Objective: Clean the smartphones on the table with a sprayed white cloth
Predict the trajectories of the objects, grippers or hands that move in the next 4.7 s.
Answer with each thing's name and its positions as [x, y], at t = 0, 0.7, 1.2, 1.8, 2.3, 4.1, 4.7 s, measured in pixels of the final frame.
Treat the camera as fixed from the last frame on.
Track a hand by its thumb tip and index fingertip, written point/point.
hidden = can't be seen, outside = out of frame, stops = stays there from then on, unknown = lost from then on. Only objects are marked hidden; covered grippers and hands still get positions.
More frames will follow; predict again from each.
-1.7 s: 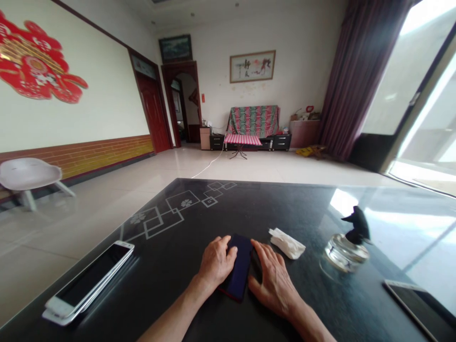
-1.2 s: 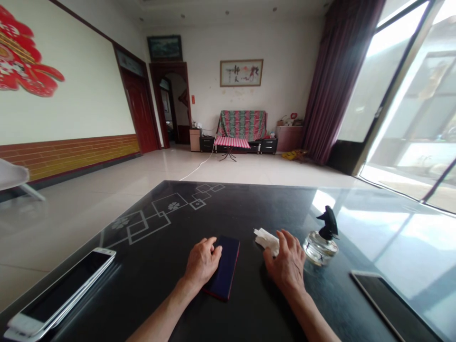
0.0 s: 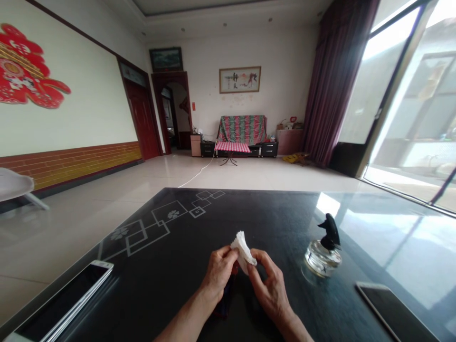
white cloth: [243, 251] [245, 249] [254, 259] [246, 279] [247, 276] [242, 250] [234, 233]
clear spray bottle with black trigger: [324, 251] [324, 251] [324, 251] [324, 251] [324, 251] [322, 246] [256, 253]
left hand: [240, 248]/[242, 255] [232, 243]/[232, 250] [241, 260]/[241, 266] [248, 261]/[247, 264] [252, 258]/[252, 262] [241, 233]/[241, 241] [231, 224]/[235, 229]
right hand: [250, 263]/[247, 258] [265, 248]/[261, 245] [269, 244]/[265, 246] [256, 253]/[253, 250] [255, 241]/[252, 247] [314, 235]/[314, 220] [249, 255]/[243, 237]

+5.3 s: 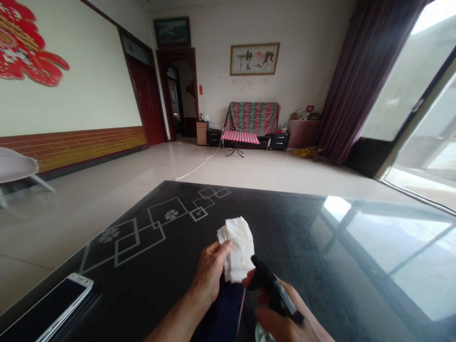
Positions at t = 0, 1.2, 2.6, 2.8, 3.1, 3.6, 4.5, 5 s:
dark blue smartphone: [228, 306] [228, 306] [228, 306] [228, 306] [228, 306] [230, 303] [240, 293] [238, 293]
white cloth: [237, 249] [231, 241] [238, 255] [235, 261] [245, 291] [263, 298] [271, 272] [241, 269]
clear spray bottle with black trigger: [274, 309] [276, 304] [324, 270] stops
left hand: [235, 240]/[238, 243] [227, 234]/[228, 236] [233, 243]/[233, 244] [232, 250]/[233, 250] [239, 273]/[238, 275] [228, 297]/[224, 276] outside/[225, 286] outside/[219, 282]
right hand: [263, 310]/[248, 286] [268, 305]/[255, 288] [314, 254]/[322, 235] [338, 284]/[356, 256] [305, 310]/[291, 290] [271, 288]/[261, 280] [277, 279]/[272, 264] [258, 280]/[250, 266]

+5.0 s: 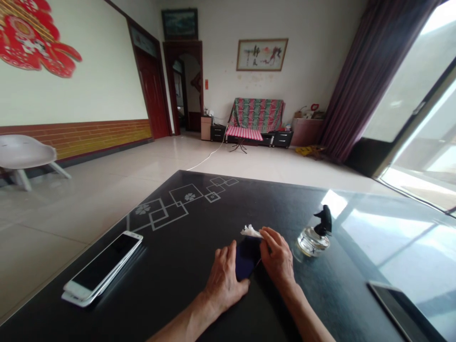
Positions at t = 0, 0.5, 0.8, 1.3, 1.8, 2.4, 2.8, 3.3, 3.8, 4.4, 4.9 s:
dark blue smartphone: [246, 257] [248, 256] [249, 258] [247, 256] [247, 257] [255, 257] [249, 256] [250, 253] [253, 258] [248, 254] [248, 255]
white cloth: [252, 233] [254, 238] [257, 241] [257, 243] [256, 245] [240, 245] [245, 245] [269, 249] [247, 243] [261, 245] [258, 247]
left hand: [242, 281]/[235, 242] [234, 272]/[234, 230] [234, 272]/[236, 229] [230, 271]/[237, 231] [229, 269]/[234, 229] [229, 269]/[232, 226] [228, 269]/[232, 227] [229, 269]/[234, 226] [229, 270]/[230, 227] [230, 270]/[234, 230] [231, 270]/[236, 232]
right hand: [265, 239]/[259, 231] [266, 246]/[259, 237] [258, 251]/[251, 246] [255, 252]/[253, 248] [252, 254]/[248, 252] [239, 254]/[229, 248] [243, 254]/[234, 250] [262, 255]/[256, 255] [237, 247]/[231, 246] [256, 256]/[249, 249] [255, 267]/[246, 256]

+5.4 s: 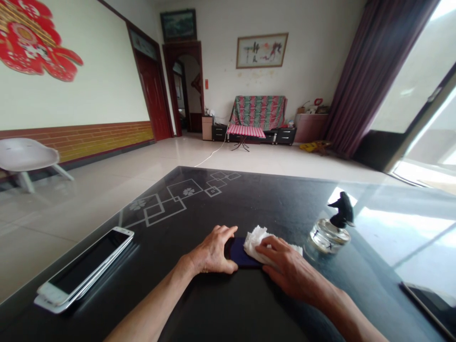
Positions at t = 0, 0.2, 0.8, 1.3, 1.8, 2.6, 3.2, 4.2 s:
dark blue smartphone: [252, 254] [252, 246] [252, 233] [246, 233] [251, 234] [233, 226] [251, 234] [250, 233]
white cloth: [264, 244] [263, 236] [264, 227] [255, 229] [265, 227] [251, 227] [271, 225] [276, 223]
left hand: [234, 269]/[241, 228] [232, 258]/[237, 223] [233, 242]/[238, 214] [234, 243]/[239, 213] [233, 244]/[240, 212] stops
right hand: [269, 265]/[254, 252] [265, 255]/[252, 246] [262, 243]/[252, 231] [254, 240]/[241, 234] [268, 234]/[257, 235] [250, 244]/[237, 236] [268, 231]/[260, 234] [273, 228]/[273, 236]

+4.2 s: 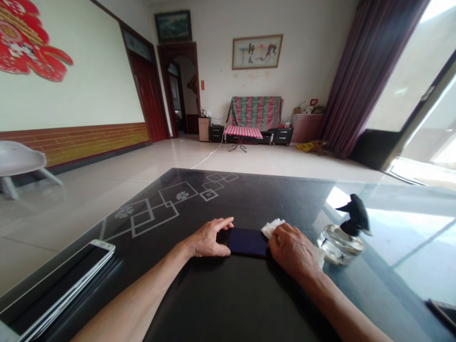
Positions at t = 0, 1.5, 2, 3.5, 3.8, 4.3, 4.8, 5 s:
white cloth: [278, 229] [284, 234] [250, 240] [267, 243] [257, 245] [268, 243] [275, 237] [266, 238]
right hand: [275, 235]/[275, 244] [276, 241]/[272, 249] [242, 252]/[231, 253] [263, 256]/[247, 247] [255, 263]/[235, 249] [265, 253]/[252, 249] [272, 250]/[260, 243] [262, 252]/[248, 240]

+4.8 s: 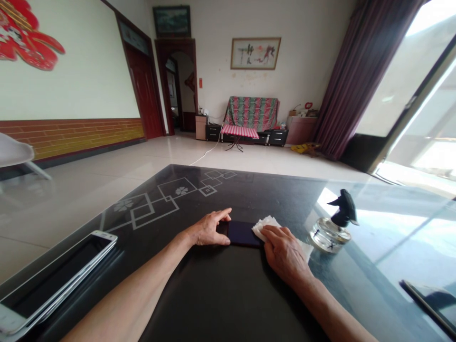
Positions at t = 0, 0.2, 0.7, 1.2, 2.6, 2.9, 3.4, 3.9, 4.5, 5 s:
dark blue smartphone: [248, 235] [247, 234] [229, 228] [248, 234] [248, 234] [249, 236] [247, 234] [247, 235] [250, 235] [252, 237]
white cloth: [272, 229] [264, 230] [249, 228] [268, 221] [270, 222] [253, 225] [267, 223] [263, 222] [249, 231] [245, 228]
right hand: [269, 241]/[258, 235] [260, 242]/[246, 232] [249, 242]/[232, 236] [268, 232]/[261, 233] [270, 230]/[264, 231] [246, 236]/[234, 230] [263, 231]/[255, 232] [260, 234]/[253, 236] [245, 246]/[229, 240] [241, 239]/[228, 234]

